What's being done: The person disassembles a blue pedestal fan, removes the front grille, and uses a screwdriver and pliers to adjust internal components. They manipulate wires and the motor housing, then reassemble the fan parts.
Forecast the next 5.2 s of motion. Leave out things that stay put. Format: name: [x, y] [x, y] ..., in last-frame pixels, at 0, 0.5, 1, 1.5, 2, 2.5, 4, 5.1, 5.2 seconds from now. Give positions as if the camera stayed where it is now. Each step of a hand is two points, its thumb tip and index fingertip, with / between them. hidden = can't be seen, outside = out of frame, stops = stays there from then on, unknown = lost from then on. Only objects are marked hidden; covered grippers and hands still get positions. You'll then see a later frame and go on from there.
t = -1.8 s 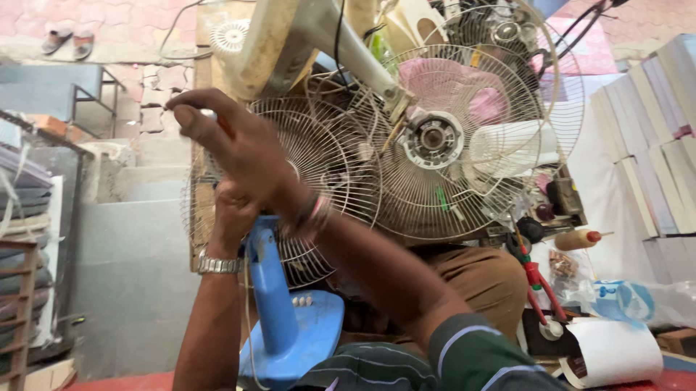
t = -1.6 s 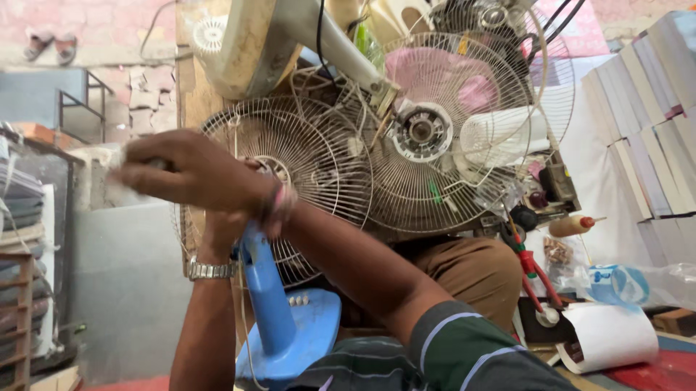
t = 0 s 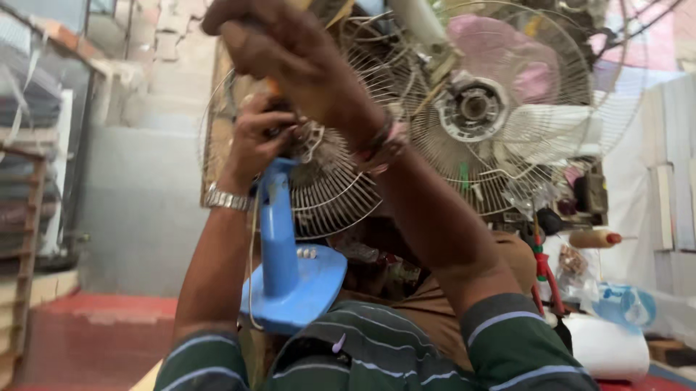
blue fan with wire grille: [281, 165] [279, 161] [278, 158] [279, 159] [285, 160] [287, 174] [278, 159] [282, 186] [278, 188]
orange-handled screwdriver: [274, 87] [266, 87] [246, 68] [222, 63] hidden hidden [255, 95] [245, 117] [194, 90]
left hand: [296, 131]/[296, 118] [297, 129]/[294, 120] [289, 128]/[293, 118] [288, 126]/[291, 122] [293, 139]/[293, 118] [308, 147]/[300, 106] [300, 125]/[300, 118] [290, 139]/[287, 108] [292, 140]/[289, 109]
right hand: [237, 42]/[212, 33] [235, 38]/[220, 45] [198, 48]/[194, 47] [171, 44]/[172, 41] [161, 92]/[174, 115] [141, 129]/[154, 138] [200, 53]/[205, 75] [169, 81]/[169, 78] [141, 103]/[151, 117]

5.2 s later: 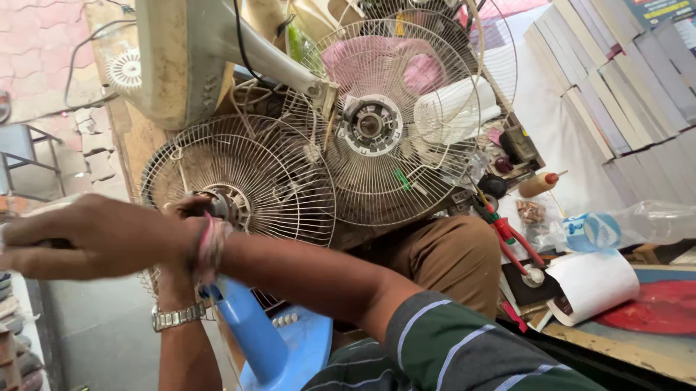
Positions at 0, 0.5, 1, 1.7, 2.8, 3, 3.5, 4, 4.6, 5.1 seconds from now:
blue fan with wire grille: [217, 275] [219, 271] [217, 271] [213, 273] [214, 272] [212, 274] [217, 277] [216, 248] [206, 254] [205, 253]
orange-handled screwdriver: [71, 239] [122, 245] [123, 238] [67, 249] [75, 240] [80, 255] [113, 257] [122, 190] stops
left hand: [214, 226]/[199, 201] [215, 230]/[198, 205] [215, 229]/[200, 207] [215, 230]/[205, 212] [215, 227]/[209, 211] [215, 225]/[211, 210] [216, 223]/[214, 209] [214, 218]/[214, 207] [206, 212]/[203, 200] [205, 213]/[204, 208]
right hand: [11, 278]/[37, 280] [13, 268]/[18, 253] [26, 263]/[22, 244] [23, 271]/[23, 254] [23, 255]/[51, 243] [26, 287]/[44, 262] [49, 294]/[84, 270] [35, 203]/[45, 191] [42, 201]/[69, 193] [50, 196]/[79, 203]

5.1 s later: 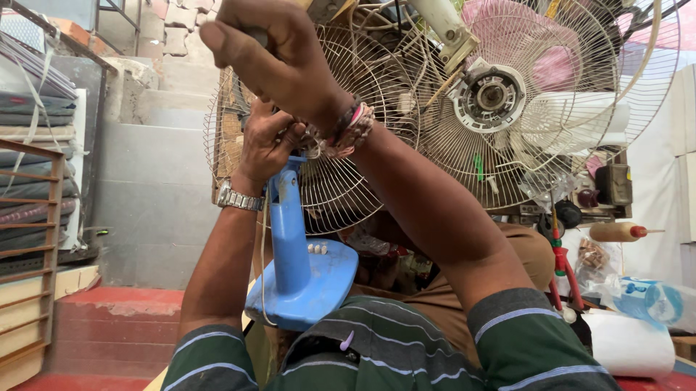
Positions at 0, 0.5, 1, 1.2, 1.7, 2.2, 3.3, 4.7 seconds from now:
blue fan with wire grille: [289, 164] [292, 164] [292, 168] [287, 172] [286, 175] [284, 183] [282, 190] [289, 183]
orange-handled screwdriver: [269, 63] [283, 99] [247, 54] [248, 68] [252, 103] [253, 92] [209, 91] [225, 65]
left hand: [307, 125]/[304, 120] [311, 128]/[305, 121] [304, 127]/[308, 126] [295, 125]/[305, 112] [302, 131]/[307, 119] [306, 140]/[310, 131] [306, 136]/[294, 93] [308, 153]/[304, 117]
right hand: [214, 38]/[226, 60] [223, 58]/[238, 85] [191, 36]/[187, 32] [192, 70]/[200, 77] [194, 77]/[191, 76] [204, 76]/[210, 64] [154, 82]/[170, 72] [176, 56]/[191, 53]

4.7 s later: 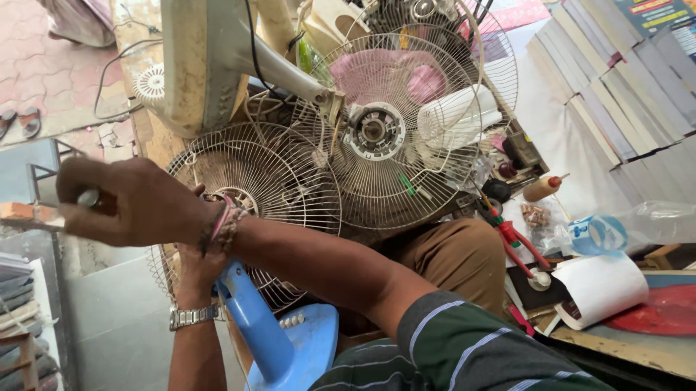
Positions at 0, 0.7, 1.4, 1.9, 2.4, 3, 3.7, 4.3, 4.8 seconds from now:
orange-handled screwdriver: [107, 202] [99, 207] [112, 232] [109, 226] [106, 220] [131, 208] [124, 192] [142, 189] [136, 193]
left hand: [237, 232]/[218, 204] [238, 227]/[211, 193] [229, 222]/[206, 195] [200, 216]/[200, 188] [202, 214]/[198, 191] [238, 232]/[228, 206] [239, 222]/[231, 200] [239, 221]/[223, 201] [238, 221]/[223, 197]
right hand: [52, 217]/[72, 205] [46, 224]/[57, 208] [57, 251]/[75, 228] [67, 239]/[75, 221] [74, 241]/[66, 211] [72, 226]/[85, 210] [73, 202]/[77, 182] [91, 194]/[100, 187] [90, 196]/[96, 191]

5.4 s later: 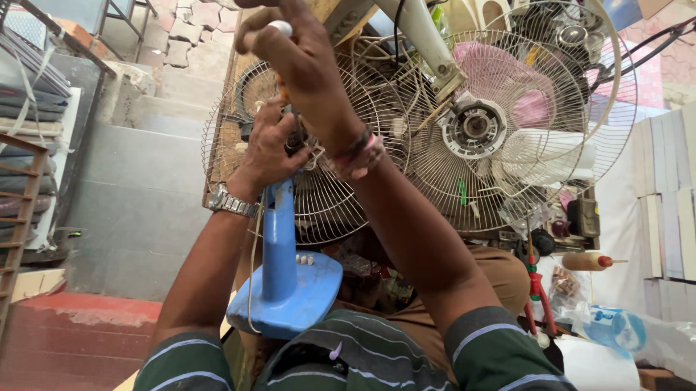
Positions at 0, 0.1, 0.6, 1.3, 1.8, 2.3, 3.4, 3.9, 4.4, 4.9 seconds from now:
blue fan with wire grille: [283, 180] [282, 182] [284, 179] [294, 169] [299, 163] [298, 165] [285, 180] [384, 185] [384, 185] [269, 147]
orange-handled screwdriver: [284, 89] [286, 64] [288, 63] [479, 141] [505, 182] [501, 184] [522, 210] [395, 295] [461, 283] [611, 231]
left hand: [309, 148]/[305, 126] [308, 149]/[307, 111] [312, 149]/[312, 125] [309, 145]/[302, 138] [300, 144]/[305, 139] [286, 142]/[288, 131] [272, 139]/[264, 138] [580, 252]/[583, 248] [539, 176]/[551, 168] [282, 158]/[246, 145]
right hand: [250, 37]/[256, 29] [247, 40]/[254, 27] [249, 43]/[253, 18] [484, 122]/[472, 106] [505, 165]/[497, 159] [492, 168]/[490, 165] [498, 196]/[500, 189] [369, 318]/[368, 307] [433, 335]/[433, 325] [575, 206]/[584, 201]

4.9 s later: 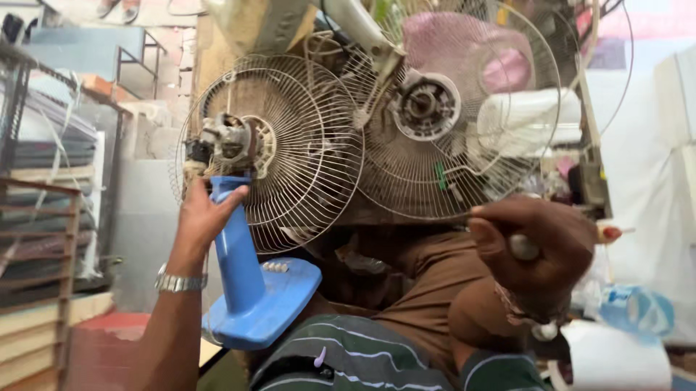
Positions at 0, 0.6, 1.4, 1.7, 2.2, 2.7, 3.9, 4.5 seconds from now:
blue fan with wire grille: [233, 182] [216, 192] [240, 176] [293, 171] [294, 182] [305, 182] [301, 190] [319, 198]
orange-handled screwdriver: [511, 239] [544, 235] [469, 311] [440, 312] [502, 296] [446, 278] [304, 253] [504, 252]
left hand: [242, 191]/[211, 184] [224, 205]/[205, 186] [247, 179]/[261, 153] [297, 177]/[311, 169] [282, 186]/[305, 168] [293, 177]/[306, 139] [303, 174]/[301, 140] [282, 164]/[238, 148]
right hand: [470, 215]/[480, 208] [529, 206]/[535, 203] [446, 315]/[438, 284] [416, 312]/[414, 301] [474, 306]/[489, 274] [496, 378]/[522, 346] [314, 287]/[332, 244] [480, 248]/[509, 244]

